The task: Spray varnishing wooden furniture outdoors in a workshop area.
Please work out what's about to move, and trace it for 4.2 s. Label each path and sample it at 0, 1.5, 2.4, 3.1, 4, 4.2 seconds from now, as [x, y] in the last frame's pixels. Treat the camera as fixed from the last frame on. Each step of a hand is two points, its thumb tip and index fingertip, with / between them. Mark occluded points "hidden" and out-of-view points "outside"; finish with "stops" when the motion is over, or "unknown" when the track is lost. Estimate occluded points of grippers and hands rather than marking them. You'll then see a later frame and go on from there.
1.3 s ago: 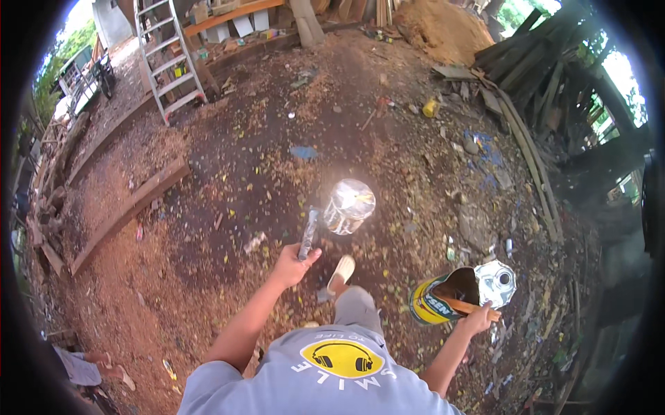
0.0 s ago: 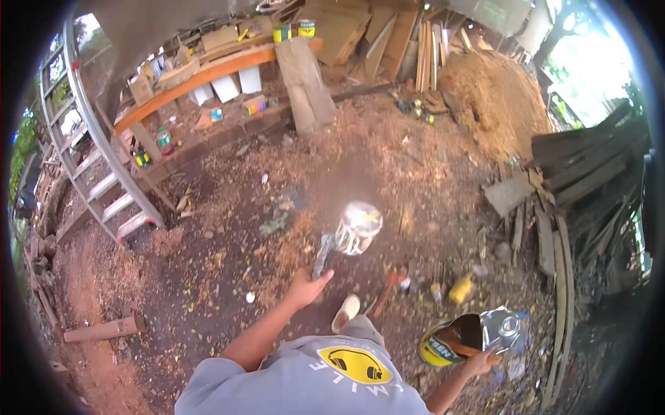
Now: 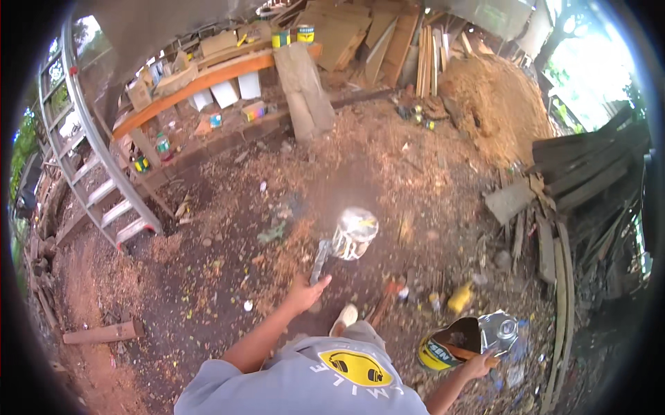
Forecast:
metal spray gun with cup: [340, 247] [361, 56] [338, 31] [319, 23] [313, 25] [306, 24]
round spray gun cup lid: [359, 223] [362, 53] [333, 29] [314, 22] [306, 24] [301, 23]
cut-open paint can with wooden stirring stick: [463, 340] [426, 83] [380, 41] [326, 15] [295, 25] [296, 22]
left hand: [327, 278]/[320, 291] [364, 58]/[363, 60] [346, 32]/[347, 33] [327, 24]/[328, 24] [320, 24]/[323, 25] [314, 24]/[317, 24]
right hand: [492, 347]/[490, 355] [436, 77]/[438, 83] [385, 37]/[387, 40] [329, 12]/[329, 13] [292, 18]/[291, 20] [296, 19]/[295, 19]

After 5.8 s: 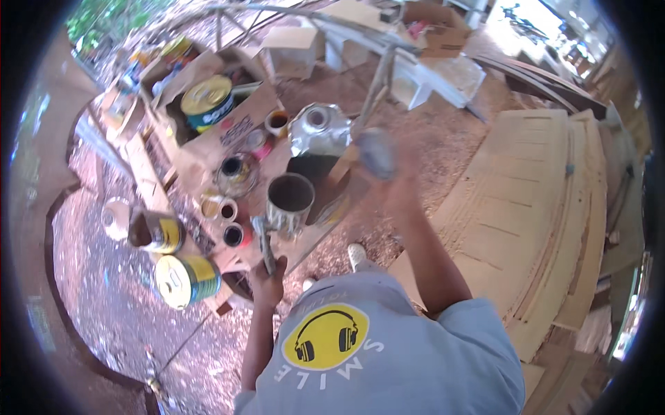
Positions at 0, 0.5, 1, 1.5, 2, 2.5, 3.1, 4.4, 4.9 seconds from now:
metal spray gun with cup: [279, 218] [262, 211] [263, 193] [275, 181] [277, 174] [280, 176] [272, 180] [269, 207] [267, 217]
round spray gun cup lid: [376, 154] [407, 192] [399, 188] [414, 198] [431, 226] [431, 223] [429, 215] [429, 211] [427, 190]
left hand: [281, 258]/[274, 271] [249, 253]/[245, 251] [235, 232]/[228, 226] [232, 207]/[235, 172] [234, 202]/[235, 185] [247, 200]/[242, 185] [243, 202]/[235, 192] [271, 241]/[262, 254] [270, 253]/[265, 264]
right hand: [376, 145]/[362, 142] [422, 179]/[408, 179] [412, 175]/[400, 176] [421, 184]/[414, 189] [436, 212]/[436, 223] [436, 207]/[431, 216] [432, 198]/[425, 209] [436, 196]/[425, 207] [439, 177]/[422, 182]

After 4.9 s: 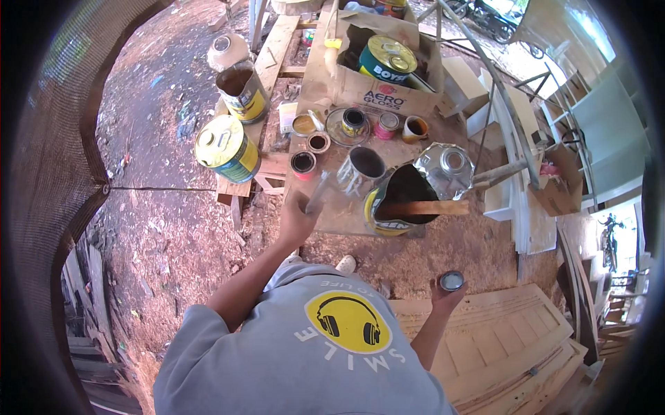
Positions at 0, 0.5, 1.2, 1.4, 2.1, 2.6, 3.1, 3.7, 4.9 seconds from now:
metal spray gun with cup: [348, 178] [316, 170] [209, 205] [204, 209] [207, 214] [212, 209] [216, 211] [220, 232] [226, 239]
round spray gun cup lid: [450, 281] [432, 254] [320, 212] [320, 207] [306, 204] [294, 202] stops
green and yellow can with gold top: [226, 148] [226, 148] [226, 148] [226, 148] [216, 145] [242, 145] [229, 152] [207, 175] [204, 184]
left hand: [321, 203]/[308, 206] [304, 204]/[298, 203] [213, 239]/[210, 245] [203, 240]/[199, 248] [202, 242]/[196, 249] [206, 238]/[199, 244] [210, 238]/[203, 242] [216, 255]/[209, 259] [220, 261]/[212, 251]
right hand: [468, 282]/[455, 273] [458, 251]/[434, 241] [316, 199]/[314, 202] [321, 193]/[322, 196] [217, 144]/[218, 140] [250, 116]/[256, 115] [236, 120]/[240, 120] [214, 165]/[214, 162] [207, 209]/[205, 207]

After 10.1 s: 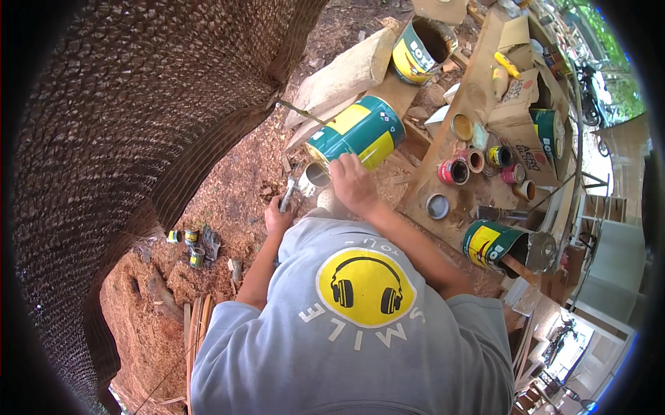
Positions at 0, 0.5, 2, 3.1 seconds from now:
metal spray gun with cup: [306, 183] [305, 182] [307, 179] [319, 161]
green and yellow can with gold top: [355, 137] [356, 136] [361, 133] [397, 106]
left hand: [288, 202]/[283, 197] [289, 201]/[284, 196] [295, 200]/[286, 188] [305, 184]/[301, 176]
right hand: [338, 174]/[337, 170] [336, 172]/[338, 171] [347, 163]/[349, 160] [436, 98]/[439, 100]

